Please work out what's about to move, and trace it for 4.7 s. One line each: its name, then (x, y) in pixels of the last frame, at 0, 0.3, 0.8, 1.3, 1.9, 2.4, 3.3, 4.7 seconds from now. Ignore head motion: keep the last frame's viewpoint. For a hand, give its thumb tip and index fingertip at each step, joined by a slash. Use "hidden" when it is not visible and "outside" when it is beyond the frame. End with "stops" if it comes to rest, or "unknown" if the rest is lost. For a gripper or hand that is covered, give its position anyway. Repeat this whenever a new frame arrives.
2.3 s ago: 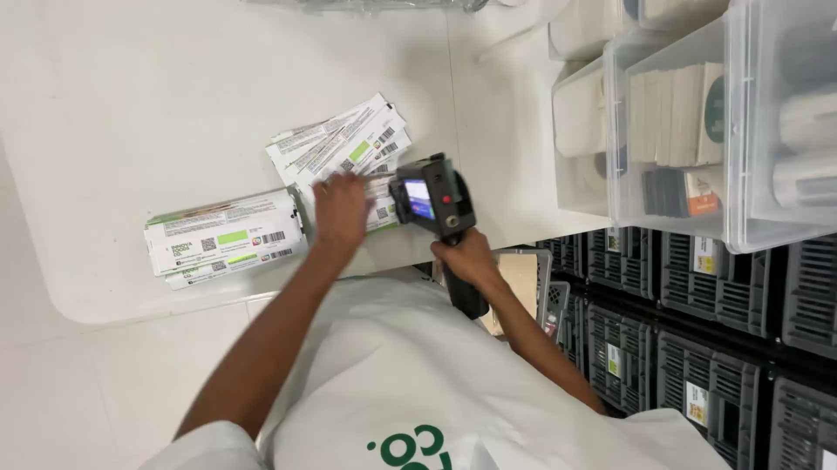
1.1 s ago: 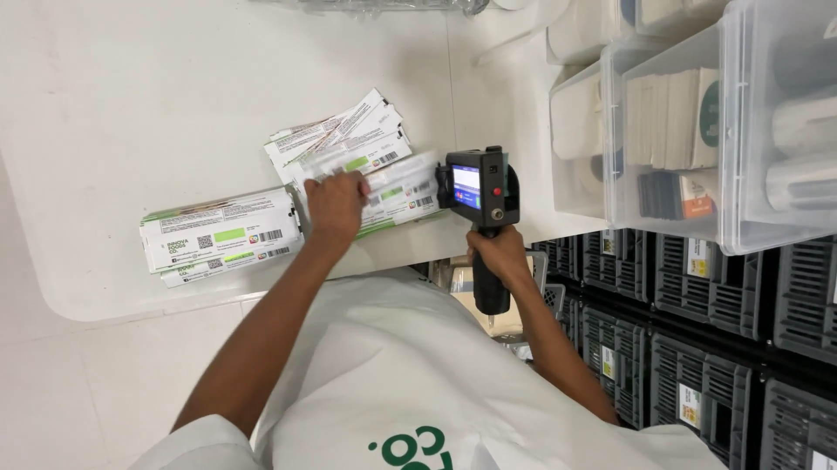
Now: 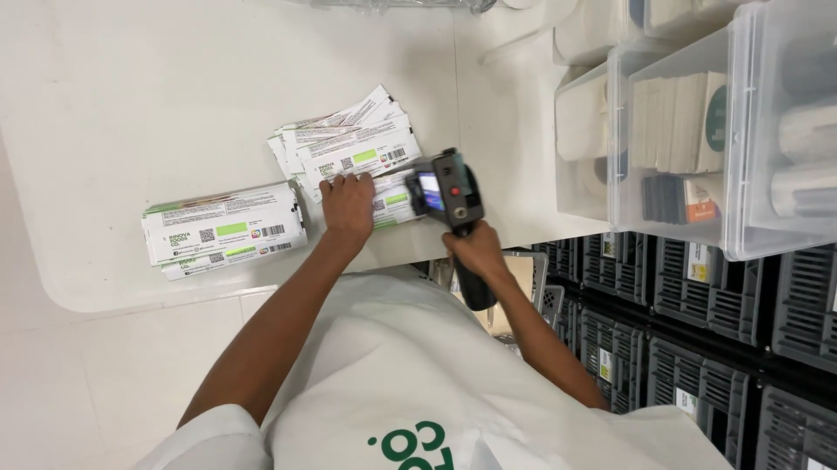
black handheld inkjet printer: (449, 196) (465, 193) (485, 190) (469, 194) (478, 194) (459, 196) (446, 199) (433, 202)
left hand: (366, 201)/(365, 197) (341, 173)/(341, 160) (370, 199)/(368, 196) (369, 213)/(365, 207) (361, 212)/(364, 202) (364, 211)/(364, 201) (354, 190)/(351, 178) (366, 205)/(362, 191)
right hand: (437, 242)/(445, 250) (445, 242)/(455, 241) (460, 236)/(471, 236) (454, 242)/(463, 244) (457, 240)/(466, 244) (447, 244)/(456, 249) (436, 245)/(443, 249) (429, 248)/(437, 249)

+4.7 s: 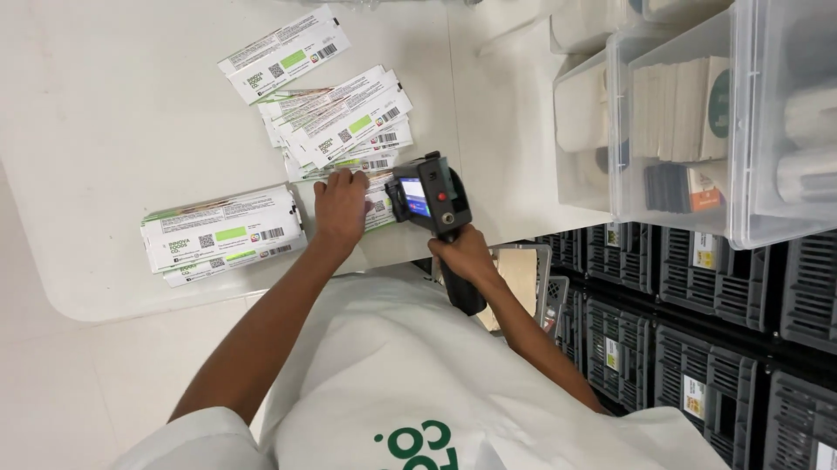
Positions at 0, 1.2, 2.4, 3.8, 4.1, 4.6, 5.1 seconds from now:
black handheld inkjet printer: (433, 200) (474, 193) (468, 190) (454, 195) (453, 196) (439, 203) (431, 202)
left hand: (365, 205)/(361, 191) (363, 209)/(365, 204) (365, 210)/(367, 202) (342, 185)/(340, 170) (362, 212)/(362, 199) (360, 211)/(364, 201) (366, 216)/(363, 201)
right hand: (430, 247)/(438, 247) (456, 239)/(466, 241) (458, 238)/(465, 240) (444, 244)/(452, 244) (443, 243)/(455, 244) (437, 247)/(447, 248) (431, 245)/(439, 251)

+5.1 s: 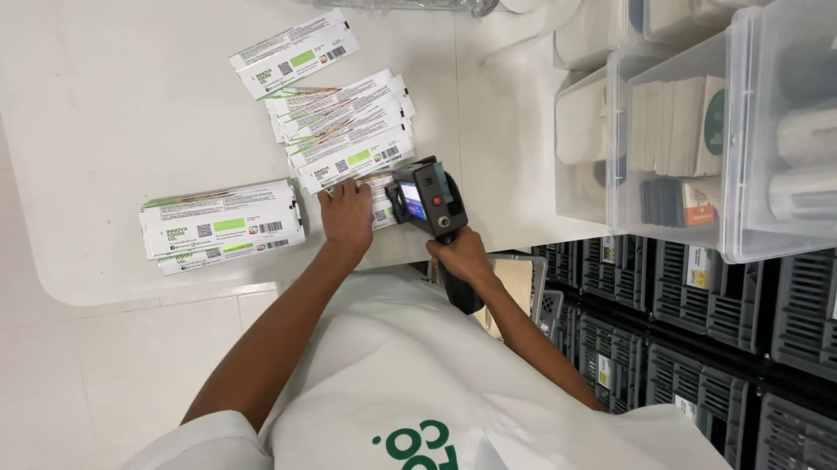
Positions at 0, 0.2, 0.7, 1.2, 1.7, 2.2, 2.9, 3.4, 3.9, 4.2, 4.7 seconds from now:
black handheld inkjet printer: (429, 204) (466, 194) (454, 196) (440, 202) (425, 204) (443, 198) (427, 201) (433, 197) (457, 193) (452, 196) (437, 199)
left hand: (364, 215)/(363, 201) (365, 214)/(365, 207) (362, 215)/(364, 208) (363, 213)/(362, 204) (358, 208)/(357, 192) (348, 180)/(350, 169) (362, 212)/(360, 197) (360, 206)/(358, 189) (347, 184)/(344, 171) (362, 211)/(362, 204) (358, 210)/(361, 198)
right hand: (427, 246)/(435, 253) (456, 237)/(461, 245) (447, 242)/(454, 247) (437, 245)/(444, 252) (429, 247)/(435, 255) (434, 244)/(442, 248) (428, 244)/(432, 251) (429, 242)/(438, 245) (444, 240)/(453, 242) (443, 241)/(455, 241) (438, 242)/(444, 246)

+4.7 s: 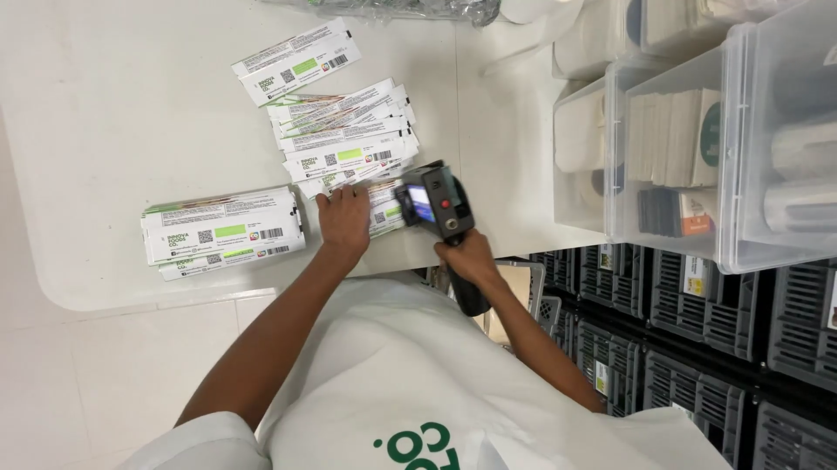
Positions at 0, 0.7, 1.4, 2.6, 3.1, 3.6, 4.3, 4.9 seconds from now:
left hand: (358, 216)/(361, 204) (364, 224)/(360, 206) (348, 193)/(346, 182) (359, 220)/(357, 213) (362, 220)/(357, 204) (355, 201)/(356, 184) (372, 223)/(364, 200) (369, 213)/(371, 195)

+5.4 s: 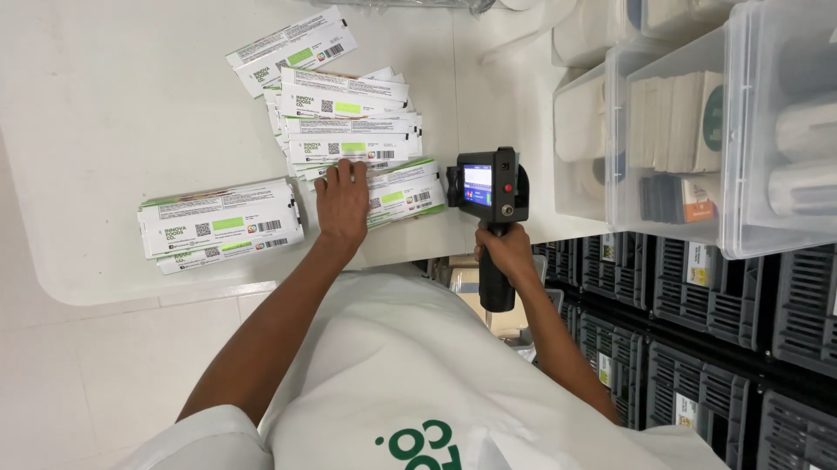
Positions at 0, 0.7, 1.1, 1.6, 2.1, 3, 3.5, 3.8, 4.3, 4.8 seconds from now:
black handheld inkjet printer: (492, 192) (482, 194) (427, 196) (481, 192) (420, 203) (475, 187) (434, 196) (454, 188) (491, 209) (488, 204)
white pouch with green label: (344, 98) (344, 98) (344, 98) (344, 98) (344, 98) (344, 98) (344, 98) (344, 98) (347, 85) (355, 76)
white pouch with green label: (385, 196) (366, 156) (361, 150) hidden hidden hidden hidden hidden hidden hidden
left hand: (361, 206)/(358, 174) (338, 159)/(337, 151) (357, 208)/(354, 192) (355, 204)/(357, 201) (359, 213)/(355, 197) (353, 209)/(358, 203) (359, 197)/(357, 181) (354, 208)/(355, 197) (341, 145)/(340, 138) (393, 227)/(398, 176)
right hand: (468, 234)/(475, 239) (458, 238)/(468, 242) (424, 239)/(435, 245) (461, 239)/(467, 243) (422, 247)/(430, 253) (455, 235)/(464, 237) (426, 243)/(433, 246) (440, 236)/(454, 237) (465, 253)/(471, 254) (462, 249)/(466, 254)

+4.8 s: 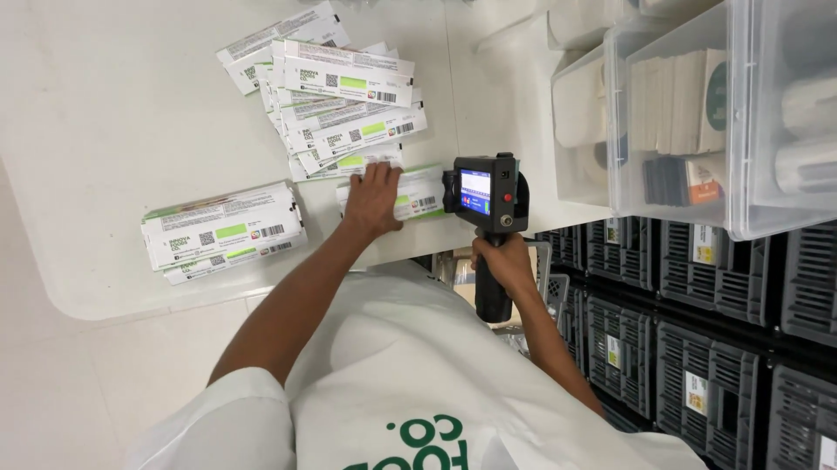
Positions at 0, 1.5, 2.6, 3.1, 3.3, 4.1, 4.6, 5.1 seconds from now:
black handheld inkjet printer: (490, 197) (452, 201) (440, 204) (485, 200) (436, 207) (477, 205) (516, 208) (509, 201)
thin stack of white and green pouches: (392, 195) (385, 199) (386, 198) (391, 202) (385, 199) (397, 198) (409, 209) (394, 196)
white pouch with green label: hidden hidden hidden (379, 171) (358, 150) hidden hidden hidden
left hand: (396, 224)/(398, 172) (366, 212)/(365, 205) (371, 211)/(367, 194) (350, 188)/(349, 180) (371, 214)/(365, 191) (387, 204)/(388, 174) (399, 209)/(400, 190) (404, 200)/(389, 204)
right hand: (466, 244)/(471, 248) (443, 245)/(453, 250) (433, 251)/(442, 255) (464, 243)/(473, 243) (432, 252)/(441, 254) (458, 250)/(466, 251) (485, 253)/(492, 249) (483, 248)/(488, 242)

